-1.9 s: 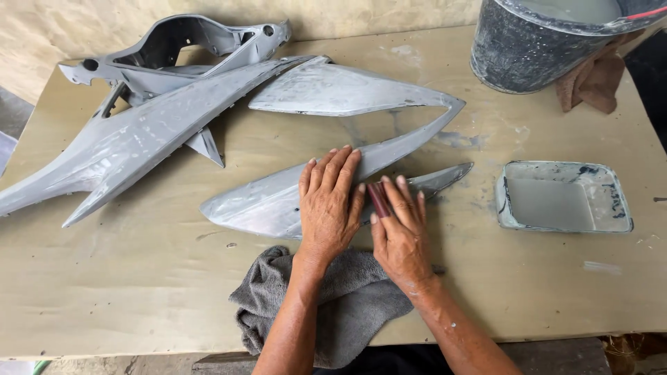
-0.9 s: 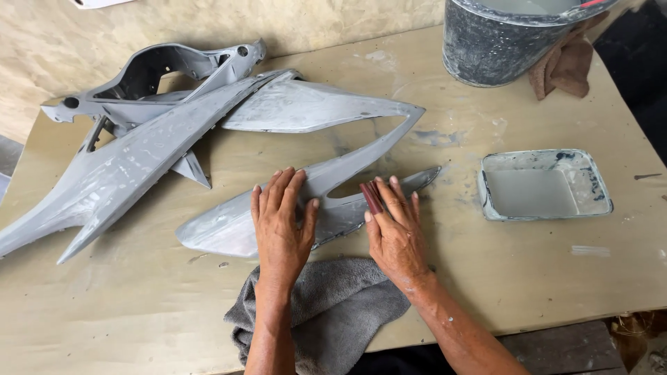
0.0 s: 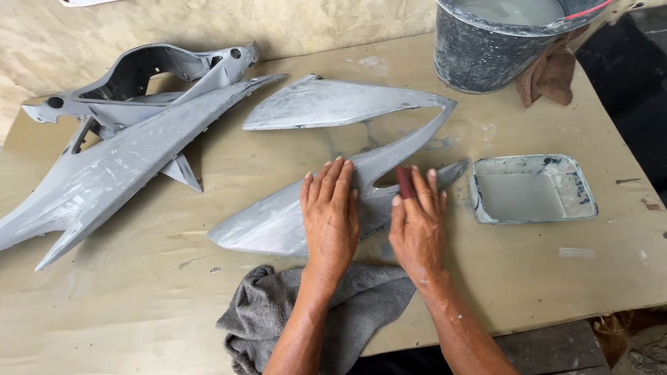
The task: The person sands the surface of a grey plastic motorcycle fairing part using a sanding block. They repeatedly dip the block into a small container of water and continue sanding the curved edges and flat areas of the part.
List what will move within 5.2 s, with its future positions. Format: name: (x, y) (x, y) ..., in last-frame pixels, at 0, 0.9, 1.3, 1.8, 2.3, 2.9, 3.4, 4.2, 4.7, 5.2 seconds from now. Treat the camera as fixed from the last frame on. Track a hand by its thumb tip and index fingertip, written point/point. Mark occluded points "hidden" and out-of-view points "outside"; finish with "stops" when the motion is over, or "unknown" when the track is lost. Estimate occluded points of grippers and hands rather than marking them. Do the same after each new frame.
grey plastic forked fairing panel: (364, 169) (382, 165) (378, 166) (375, 171) (371, 169) stops
dark red folded sandpaper block: (405, 182) (378, 199) (374, 208) (359, 225) (374, 203) (392, 183) (359, 202) (365, 186) (351, 197) (344, 201)
left hand: (357, 190)/(352, 162) (359, 210)/(329, 174) (333, 210)/(327, 174) (318, 208)/(327, 177) (337, 221)/(325, 179) (347, 232)/(326, 181) (350, 233)/(324, 182) (350, 234)/(309, 181) stops
right hand: (400, 198)/(399, 181) (374, 213)/(374, 195) (376, 216)/(370, 201) (362, 235)/(349, 218) (375, 209)/(366, 191) (388, 194)/(384, 172) (361, 211)/(352, 189) (364, 197)/(360, 179) (351, 207)/(344, 190) (344, 213)/(342, 204)

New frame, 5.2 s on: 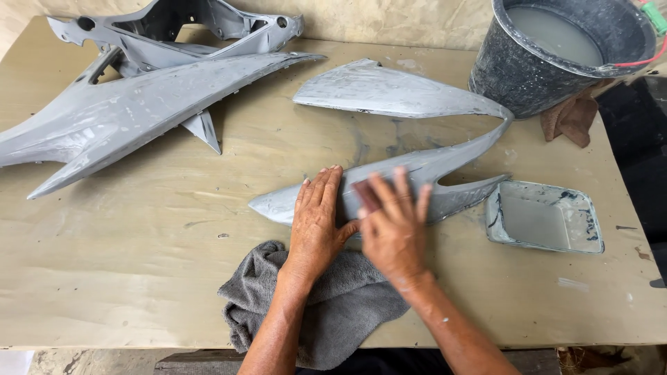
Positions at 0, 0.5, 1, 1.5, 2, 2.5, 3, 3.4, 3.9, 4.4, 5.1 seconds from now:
grey plastic forked fairing panel: (402, 167) (407, 168) (409, 170) (408, 173) (404, 172) (405, 172) (408, 175) (412, 174) (417, 170) stops
dark red folded sandpaper block: (367, 196) (390, 190) (390, 201) (380, 219) (384, 222) (387, 213) (408, 204) (424, 195) (412, 198) (399, 203) (417, 189)
left hand: (361, 230)/(339, 168) (370, 234)/(347, 171) (370, 233)/(348, 174) (370, 232)/(348, 173) (367, 234)/(345, 172) (368, 237)/(349, 172) (371, 231)/(354, 171) (372, 230)/(357, 171) (386, 209)/(363, 159) (375, 187)/(367, 161) (374, 189)/(367, 162)
right hand: (365, 207)/(363, 198) (384, 201)/(385, 203) (386, 210)/(384, 193) (384, 229)/(378, 214) (392, 230)/(378, 217) (388, 218)/(382, 205) (399, 216)/(406, 193) (413, 206)/(419, 190) (399, 210)/(412, 189) (390, 213)/(393, 199) (409, 199)/(413, 185)

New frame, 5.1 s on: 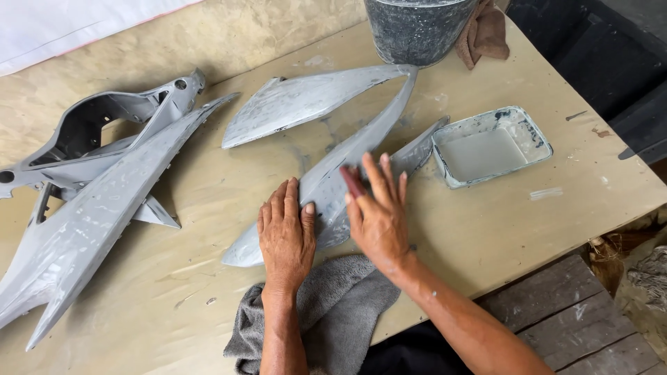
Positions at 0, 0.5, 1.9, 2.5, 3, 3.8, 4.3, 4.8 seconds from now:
dark red folded sandpaper block: (352, 181) (352, 169) (348, 169) (343, 207) (355, 188) (348, 207) (358, 187) (355, 192)
right hand: (349, 194)/(348, 179) (349, 182)/(348, 162) (346, 180)/(342, 168) (343, 219)/(340, 208) (356, 200)/(354, 191) (351, 216)/(343, 202) (362, 198)/(353, 182) (358, 204)/(350, 188)

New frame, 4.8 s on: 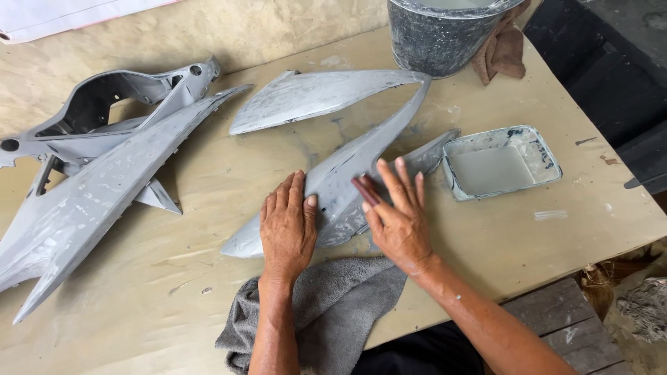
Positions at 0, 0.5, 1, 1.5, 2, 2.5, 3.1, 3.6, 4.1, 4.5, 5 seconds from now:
dark red folded sandpaper block: (366, 191) (346, 220) (337, 228) (356, 208) (371, 185) (376, 177) (360, 207) (352, 200) (347, 192) stops
left hand: (314, 195)/(301, 173) (314, 196)/(302, 172) (309, 197)/(301, 175) (310, 198)/(300, 176) (309, 198)/(300, 176) (336, 213)/(300, 179) (333, 208)/(300, 177) (317, 200)/(300, 177) stops
right hand: (368, 203)/(361, 187) (351, 228)/(338, 212) (345, 237)/(332, 223) (360, 217)/(350, 200) (372, 197)/(370, 189) (375, 190)/(371, 178) (362, 217)/(360, 213) (353, 209)/(349, 198) (347, 201)/(340, 182) stops

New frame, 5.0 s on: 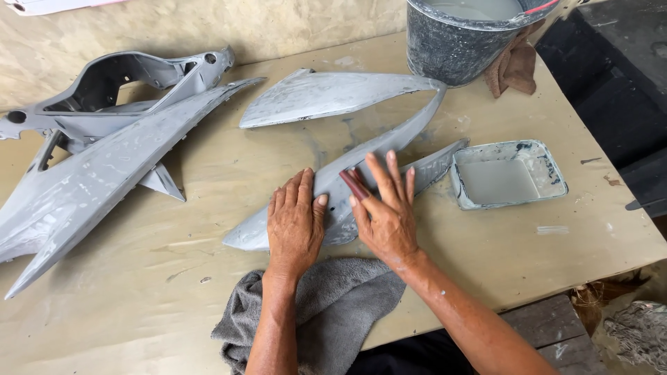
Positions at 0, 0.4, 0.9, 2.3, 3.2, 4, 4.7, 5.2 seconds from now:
dark red folded sandpaper block: (353, 184) (362, 185) (365, 189) hidden (417, 166) (342, 211) (317, 240) (321, 237)
left hand: (326, 194)/(310, 170) (326, 194)/(310, 170) (327, 193)/(311, 170) (490, 180)/(485, 179) (384, 184)/(383, 168) (280, 235)/(260, 205) (284, 254)/(268, 205) (285, 256)/(264, 208)
right hand: (356, 194)/(350, 177) (361, 196)/(358, 176) (364, 199)/(361, 186) (513, 182)/(506, 182) (423, 185)/(421, 181) (349, 214)/(337, 205) (329, 240)/(311, 241) (336, 232)/(317, 236)

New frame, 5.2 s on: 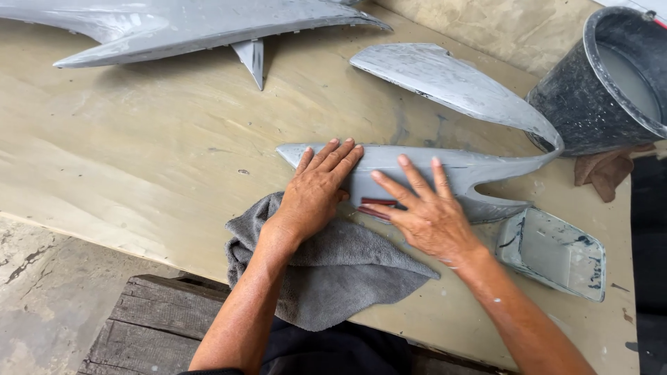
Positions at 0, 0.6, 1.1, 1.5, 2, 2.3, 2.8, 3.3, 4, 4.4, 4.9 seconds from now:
dark red folded sandpaper block: (377, 207) (436, 202) (459, 199) (464, 198) (435, 200) (469, 196) (444, 196) (418, 196) (451, 188) (442, 181) (436, 181)
right hand: (392, 212)/(376, 203) (448, 210)/(431, 198) (477, 211)/(453, 198) (482, 203)/(454, 192) (453, 206)/(426, 196) (472, 203)/(460, 192) (444, 203)/(434, 189) (419, 204)/(408, 188) (449, 194)/(442, 176) (440, 190)/(435, 171) (432, 189)/(430, 169)

